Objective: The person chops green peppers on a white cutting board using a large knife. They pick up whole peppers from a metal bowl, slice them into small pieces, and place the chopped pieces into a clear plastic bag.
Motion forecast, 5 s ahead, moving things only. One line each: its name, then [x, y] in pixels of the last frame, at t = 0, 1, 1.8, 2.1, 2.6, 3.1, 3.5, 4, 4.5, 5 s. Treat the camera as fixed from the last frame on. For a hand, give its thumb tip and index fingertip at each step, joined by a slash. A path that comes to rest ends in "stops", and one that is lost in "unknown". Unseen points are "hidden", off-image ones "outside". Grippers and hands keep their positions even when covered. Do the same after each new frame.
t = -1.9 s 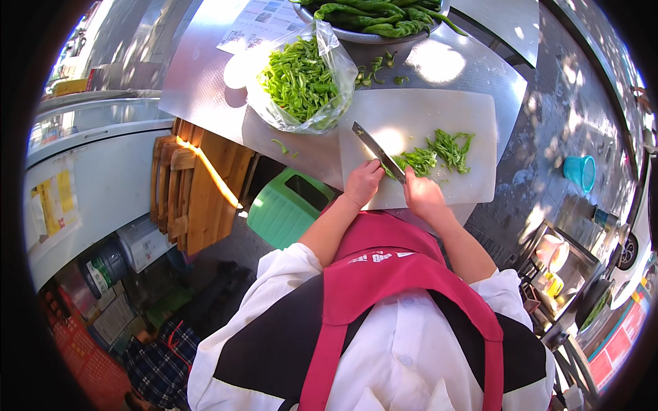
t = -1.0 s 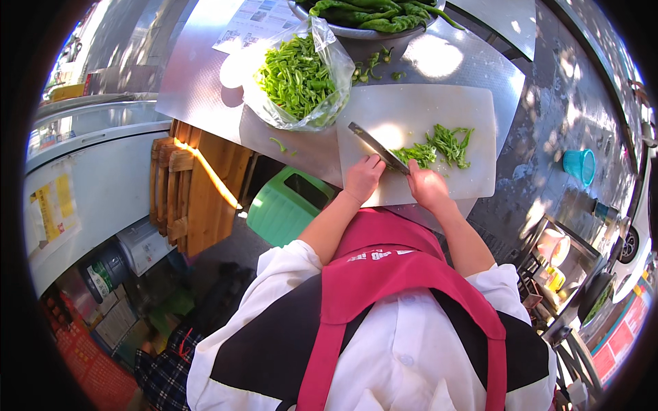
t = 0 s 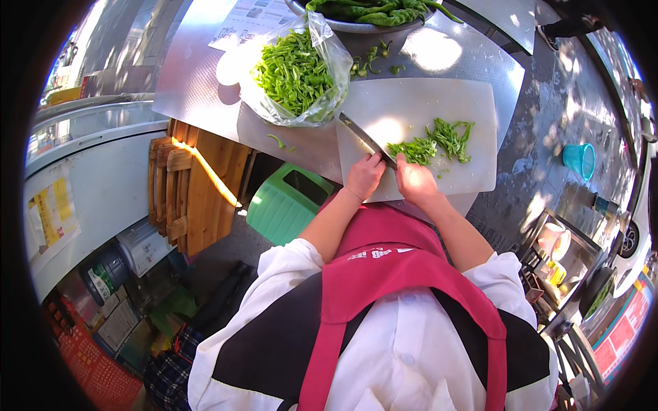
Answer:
large kitchen knife: [369, 141] [363, 136] [442, 121] [413, 136] [409, 142] [412, 140] [415, 152] [407, 161] [395, 128] [442, 146]
long thin green pepper: hidden hidden hidden hidden hidden [331, 81] [368, 144] [369, 141] [366, 149] [377, 148]
pile of chopped green pepper: [435, 144] [435, 144] [452, 131] stops
left hand: [380, 170]/[382, 166] [375, 168]/[379, 164] [355, 166]/[358, 159] [372, 105]/[374, 96] [318, 6]/[319, 1] [345, 95]/[337, 89] [387, 160]/[381, 164] [389, 168]/[394, 160] [395, 165]/[395, 157] [407, 119]/[401, 108]
right hand: [397, 169]/[400, 162] [391, 170]/[395, 162] [459, 160]/[463, 152] [427, 172]/[432, 165] [418, 179]/[425, 173] [421, 177]/[428, 171] [428, 191]/[435, 188] [427, 199]/[429, 193] [414, 168]/[418, 161] [443, 185]/[450, 181]

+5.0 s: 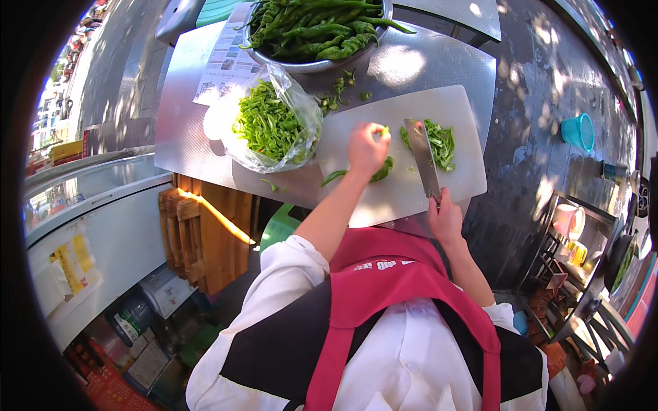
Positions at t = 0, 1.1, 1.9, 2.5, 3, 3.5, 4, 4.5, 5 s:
large kitchen knife: [424, 160] [392, 177] [385, 159] [375, 158] [376, 158] [377, 153] [381, 152] [378, 152] [376, 165]
long thin green pepper: [362, 175] [371, 186] [371, 180] [373, 176] [373, 178] [374, 182] [375, 181] stops
left hand: [385, 141]/[378, 131] [367, 191]/[366, 185] [368, 182]/[366, 179] [368, 183]/[369, 179] [367, 184]/[368, 179] [370, 188]/[372, 177] [368, 191]/[371, 184] [372, 190]/[377, 180] [373, 190]/[372, 189]
right hand: [431, 198]/[438, 192] [418, 209]/[422, 203] [412, 189]/[414, 179] [405, 190]/[405, 175] [400, 187]/[404, 175] [404, 182]/[410, 173] [406, 185]/[409, 169] [409, 183]/[410, 171] [406, 192]/[406, 180]

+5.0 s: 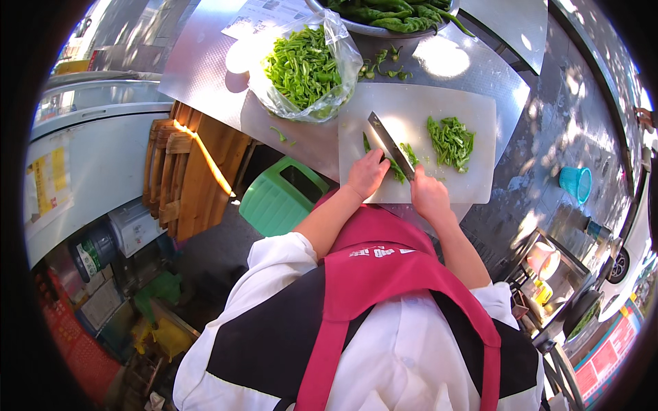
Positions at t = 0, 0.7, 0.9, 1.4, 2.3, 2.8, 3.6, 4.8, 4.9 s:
large kitchen knife: [392, 146] [387, 138] [386, 142] [388, 138] [380, 135] [385, 143] [378, 138] [373, 134] [368, 132]
left hand: [382, 169]/[381, 168] [381, 165]/[382, 164] [381, 165]/[382, 163] [377, 168]/[381, 165] [377, 170]/[378, 169] [370, 157]/[371, 155] [376, 164]/[377, 163] stops
right hand: [415, 180]/[417, 168] [407, 179]/[415, 165] [405, 179]/[412, 168] [412, 171]/[416, 163] [404, 170]/[408, 158] [410, 176]/[415, 166] [404, 172]/[408, 161] [402, 165]/[402, 152] [397, 165]/[399, 153]

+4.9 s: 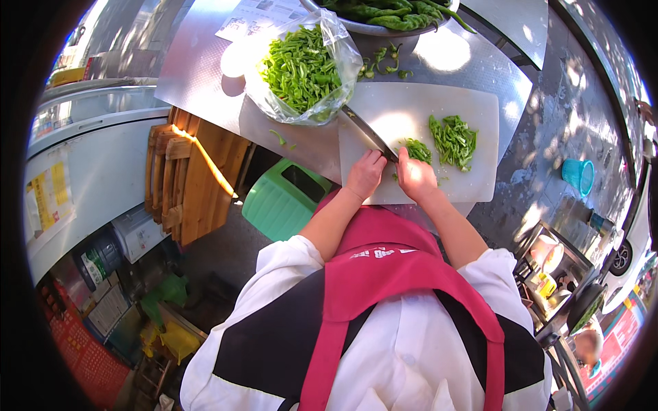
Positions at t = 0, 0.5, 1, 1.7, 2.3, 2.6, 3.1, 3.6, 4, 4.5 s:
large kitchen knife: [370, 134] [373, 140] [368, 136] [367, 139] [374, 137] [365, 143] [371, 161] [429, 150] [405, 160] [402, 158]
left hand: [381, 168]/[383, 165] [376, 162]/[377, 159] [374, 164]/[376, 160] [376, 163]/[377, 160] [370, 161]/[371, 159] [370, 159]/[371, 157] [348, 165]/[348, 163] [369, 133]/[369, 129] outside outside
right hand: [400, 167]/[401, 155] [409, 172]/[408, 161] [400, 166]/[403, 160] [398, 171]/[402, 163] [401, 170]/[405, 160] [398, 177]/[397, 167] [397, 191]/[402, 183] [434, 190]/[441, 184] [414, 197]/[421, 190] [411, 195]/[418, 187]

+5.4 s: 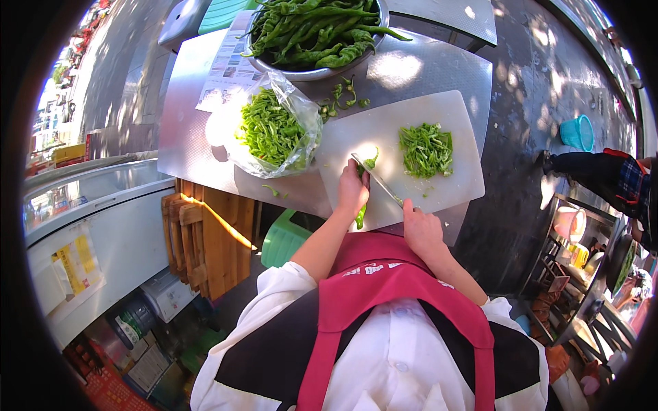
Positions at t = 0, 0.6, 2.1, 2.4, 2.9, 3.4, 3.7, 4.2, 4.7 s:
large kitchen knife: [377, 180] [385, 179] [392, 179] [377, 166] [374, 160] [401, 150] [395, 144] [389, 150] [377, 155]
thick green pepper: [362, 192] [363, 194] [372, 174] [370, 175] [374, 177] stops
left hand: [367, 172]/[357, 165] [370, 170]/[360, 164] [367, 185]/[372, 176] [370, 184]/[372, 180] [370, 185]/[374, 179] [371, 185]/[373, 181] [372, 184]/[373, 180] [370, 186]/[368, 172] [367, 188]/[367, 179]
right hand: [409, 218]/[410, 210] [412, 218]/[411, 209] [425, 213]/[426, 205] [412, 202]/[411, 193] [409, 193]/[407, 182] [428, 186]/[427, 173] [417, 185]/[420, 170] [417, 189]/[417, 171] [409, 188]/[406, 174]

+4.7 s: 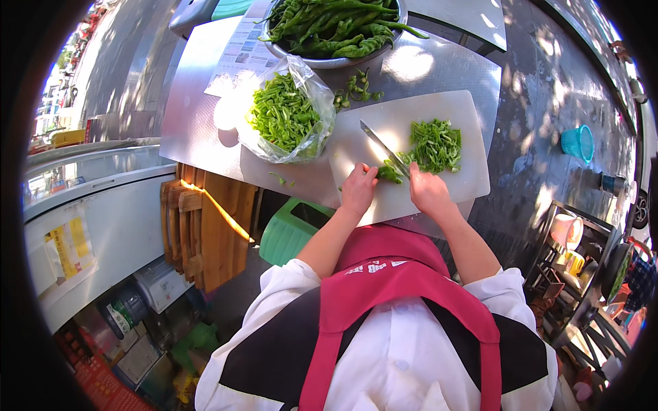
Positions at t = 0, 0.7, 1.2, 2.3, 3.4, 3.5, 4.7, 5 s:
large kitchen knife: [387, 149] [387, 165] [382, 161] [380, 165] [381, 171] [378, 170] [385, 174] [385, 171]
thick green pepper: [382, 174] [377, 180] [374, 181] [371, 184] [374, 179] [374, 177] [389, 191] [394, 191]
left hand: [374, 181]/[375, 173] [379, 187]/[381, 185] [378, 191]/[380, 189] [379, 195]/[379, 195] [384, 197]/[390, 191] [385, 197]/[390, 191] [376, 193]/[381, 185] [382, 194]/[384, 187]
right hand: [417, 183]/[414, 170] [420, 196]/[419, 187] [413, 191]/[412, 180] [411, 191]/[410, 183] [414, 197]/[413, 186] stops

